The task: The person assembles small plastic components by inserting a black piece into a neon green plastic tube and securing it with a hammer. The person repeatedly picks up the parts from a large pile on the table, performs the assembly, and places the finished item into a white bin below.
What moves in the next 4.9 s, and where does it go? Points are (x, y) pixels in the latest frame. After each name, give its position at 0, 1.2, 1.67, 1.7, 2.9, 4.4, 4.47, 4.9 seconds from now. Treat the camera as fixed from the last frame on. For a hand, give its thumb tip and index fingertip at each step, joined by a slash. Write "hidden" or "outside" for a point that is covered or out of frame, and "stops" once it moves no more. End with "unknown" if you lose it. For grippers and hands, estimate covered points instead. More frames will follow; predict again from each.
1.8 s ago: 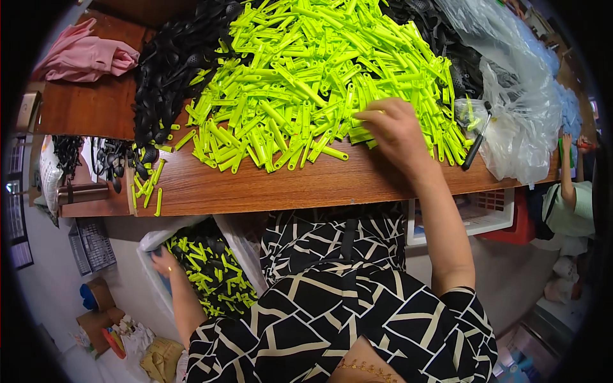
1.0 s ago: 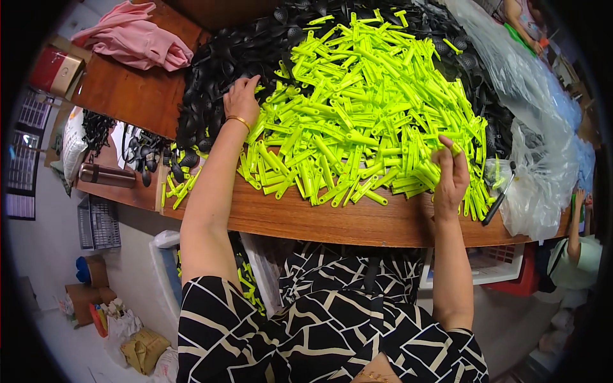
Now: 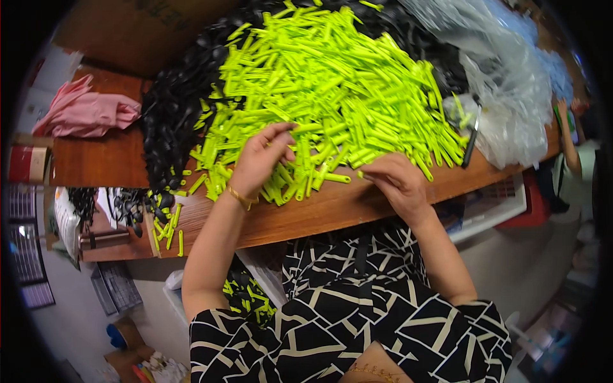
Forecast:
black perforated plastic spoon piece: hidden (334, 245) (338, 226) (339, 227) (326, 223) (328, 216) (327, 217) (330, 209)
neon green plastic handle half: (362, 174) (356, 195) (348, 176) (349, 176) (335, 171) (337, 167) (336, 166) (342, 175)
left hand: (289, 137)/(296, 128) (347, 219)/(351, 211) (346, 201)/(349, 193) (346, 202)/(349, 193) (332, 198)/(334, 189) (334, 192)/(335, 182) (333, 192)/(334, 182) (336, 187)/(335, 172)
right hand: (371, 177)/(366, 167) (371, 205)/(366, 200) (402, 128)/(401, 113) (403, 127)/(403, 113) (375, 126)/(371, 117) (384, 66)/(388, 59) (384, 71)/(387, 62) (360, 167)/(350, 160)

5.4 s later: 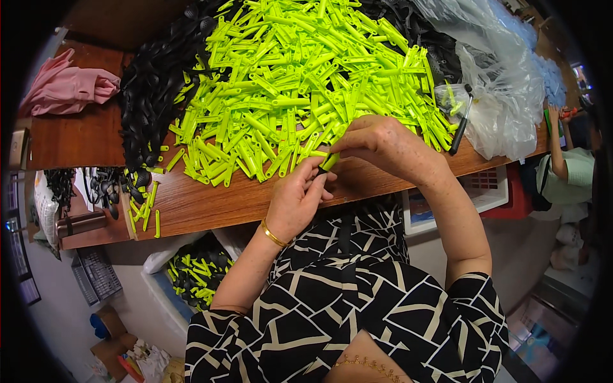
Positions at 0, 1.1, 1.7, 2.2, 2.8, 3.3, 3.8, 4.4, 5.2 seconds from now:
small hammer with black grip: (463, 123) (464, 123) (377, 205) (371, 201) (371, 202) (365, 203) (477, 117) (453, 114) (453, 115)
black perforated plastic spoon piece: (314, 180) (300, 248) (326, 244) (323, 242) (321, 218) (319, 215) (271, 247) hidden hidden
neon green plastic handle half: (328, 165) (299, 202) (324, 190) (321, 189) (322, 190) (322, 186) (287, 225) hidden hidden
neon green plastic handle cover: (330, 161) (300, 201) (324, 188) (322, 188) (322, 188) (322, 184) (286, 224) hidden hidden
left hand: (325, 178)/(326, 163) (301, 219)/(311, 222) (328, 212)/(337, 217) (321, 213)/(331, 214) (324, 215)/(326, 213) (323, 210)/(328, 213) (284, 240)/(278, 231) (175, 264)/(162, 267) (182, 134)/(145, 146)
right hand: (348, 156)/(340, 148) (460, 135)/(470, 120) (397, 215)/(392, 201) (389, 211)/(382, 198) (393, 213)/(387, 199) (389, 213)/(382, 200) (478, 134)/(478, 123) (463, 113)/(462, 102) (462, 115)/(461, 105)

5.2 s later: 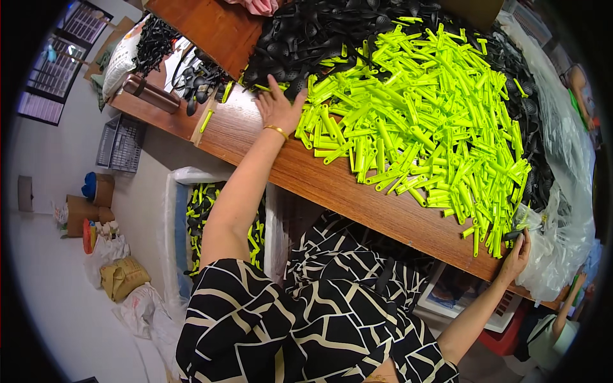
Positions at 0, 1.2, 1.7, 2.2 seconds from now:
left hand: (306, 92)/(265, 77) (300, 108)/(286, 93) (347, 130)/(333, 97) (245, 83)/(226, 70)
right hand: (522, 236)/(526, 228) (517, 237)/(524, 232) (493, 188)/(512, 177) (514, 198)/(519, 188)

